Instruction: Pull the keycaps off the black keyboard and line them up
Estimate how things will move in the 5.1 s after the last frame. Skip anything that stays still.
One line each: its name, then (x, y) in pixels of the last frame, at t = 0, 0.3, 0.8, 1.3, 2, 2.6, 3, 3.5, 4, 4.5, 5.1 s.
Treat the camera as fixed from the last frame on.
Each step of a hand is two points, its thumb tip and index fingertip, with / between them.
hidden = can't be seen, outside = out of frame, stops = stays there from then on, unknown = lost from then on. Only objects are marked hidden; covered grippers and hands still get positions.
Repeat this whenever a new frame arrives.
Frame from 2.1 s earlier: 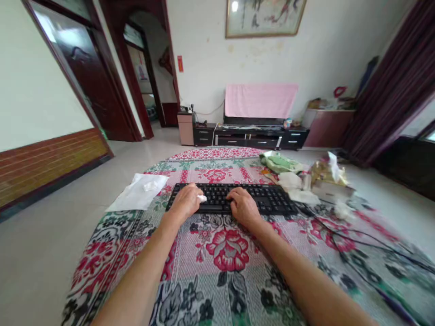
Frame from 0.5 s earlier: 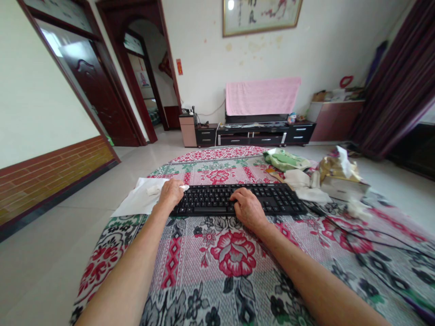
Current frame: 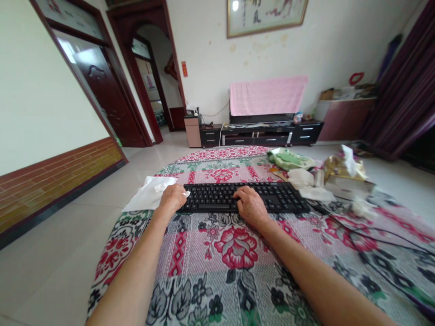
crumpled white wipe: (186, 194) (190, 200) (199, 211) (203, 205) (211, 187) (230, 194) (232, 195) (241, 185) (309, 180) (310, 186) hidden
right hand: (241, 199)/(234, 199) (240, 200)/(234, 199) (240, 200)/(234, 199) (240, 200)/(234, 199) (240, 200)/(234, 199) (235, 196)/(229, 190) (236, 193)/(232, 194) (248, 186)/(243, 184) (311, 182)/(305, 180) (311, 188)/(307, 187) (341, 197)/(335, 196)

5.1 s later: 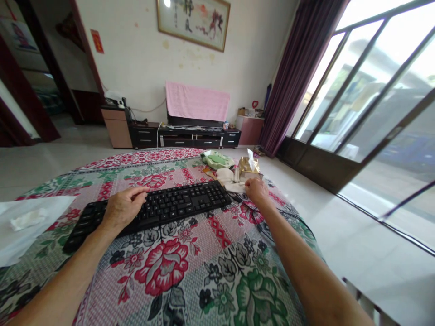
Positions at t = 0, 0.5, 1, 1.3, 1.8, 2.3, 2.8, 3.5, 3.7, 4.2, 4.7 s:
black-handled keycap puller: (236, 197) (237, 198) (236, 197) (235, 186) (219, 177) (208, 180) (206, 181) (210, 169) (208, 168) (206, 170) (202, 173)
left hand: (146, 193)/(149, 190) (143, 192)/(146, 189) (143, 193)/(145, 189) (141, 192)/(144, 189) (139, 195)/(137, 188) (145, 195)/(141, 196) (142, 195)/(141, 196) (155, 189)/(154, 187) (167, 191)/(167, 192) stops
right hand: (248, 187)/(245, 186) (243, 194)/(243, 196) (240, 199)/(242, 200) (237, 189)/(237, 192) (216, 176)/(217, 179) (208, 182)/(207, 182) (207, 182)/(206, 183) (205, 167)/(208, 174) (203, 167)/(202, 173) (200, 172)/(199, 172) (198, 179)/(196, 178)

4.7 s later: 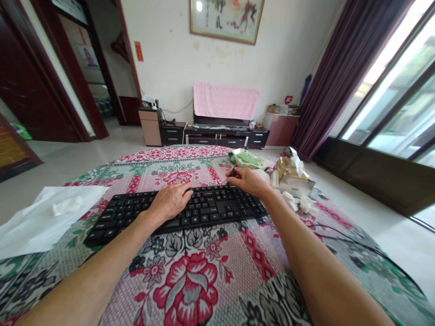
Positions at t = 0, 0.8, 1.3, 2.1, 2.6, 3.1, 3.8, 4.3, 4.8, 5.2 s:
black-handled keycap puller: (233, 174) (229, 174) (233, 171) (221, 169) (228, 162) (226, 168) (233, 161) (230, 170) (224, 174) (227, 168)
black keycap: hidden hidden hidden hidden (215, 178) (217, 175) (221, 170) stops
right hand: (228, 180)/(226, 179) (225, 180)/(226, 182) (228, 178)/(228, 181) (217, 173)/(216, 174) (224, 166)/(221, 170) (222, 171)/(223, 173) (233, 158)/(228, 165) (222, 179)/(223, 177) (221, 183)/(221, 183) (220, 178)/(223, 180)

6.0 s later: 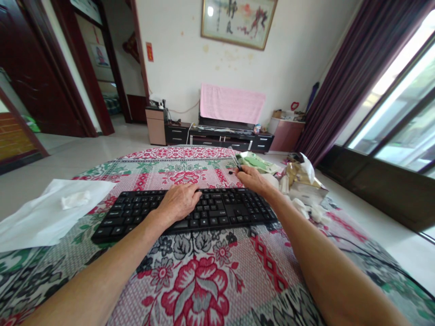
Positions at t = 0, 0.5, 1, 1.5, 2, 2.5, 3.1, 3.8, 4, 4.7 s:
black-handled keycap puller: (239, 167) (237, 180) (230, 170) (228, 167) (238, 160) (232, 171) (233, 173) (230, 176) (230, 175) (235, 165)
right hand: (236, 173)/(236, 179) (231, 188)/(238, 192) (228, 172)/(230, 173) (225, 172)/(227, 171) (235, 163)/(235, 172) (225, 179)/(226, 176) (226, 184)/(226, 181) (224, 185)/(224, 184) (225, 184)/(224, 184) (227, 171)/(227, 171)

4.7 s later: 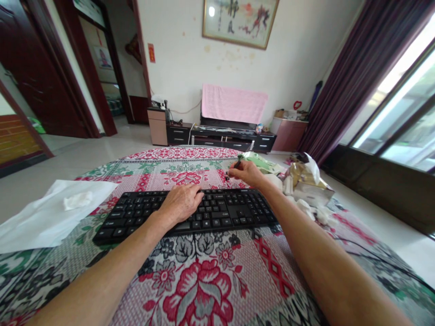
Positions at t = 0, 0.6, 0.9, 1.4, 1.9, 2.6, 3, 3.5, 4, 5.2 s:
black-handled keycap puller: (237, 166) (228, 163) (228, 163) (226, 162) (230, 164) (226, 177) (226, 175) (234, 167) (223, 164) (223, 165)
black keycap: hidden hidden hidden hidden hidden hidden hidden (222, 180) (216, 173) (214, 176)
right hand: (229, 171)/(229, 171) (225, 168)/(224, 168) (225, 168)/(224, 168) (223, 167)/(223, 167) (223, 169)/(224, 169) (221, 185)/(221, 185) (220, 184)/(221, 183) (224, 173)/(226, 173) (219, 168)/(219, 167) (216, 172)/(217, 172)

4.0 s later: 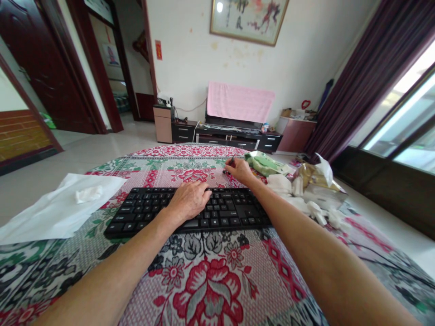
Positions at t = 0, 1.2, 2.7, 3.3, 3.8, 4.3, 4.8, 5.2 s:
black-handled keycap puller: (231, 163) (232, 164) (235, 164) (225, 163) (221, 166) (222, 166) (235, 159) (228, 173)
right hand: (227, 166)/(227, 166) (225, 170)/(225, 170) (227, 168)/(227, 169) (223, 168)/(221, 169) (219, 168)/(219, 168) (219, 170)/(219, 169) (228, 162)/(228, 163) (221, 180)/(220, 180)

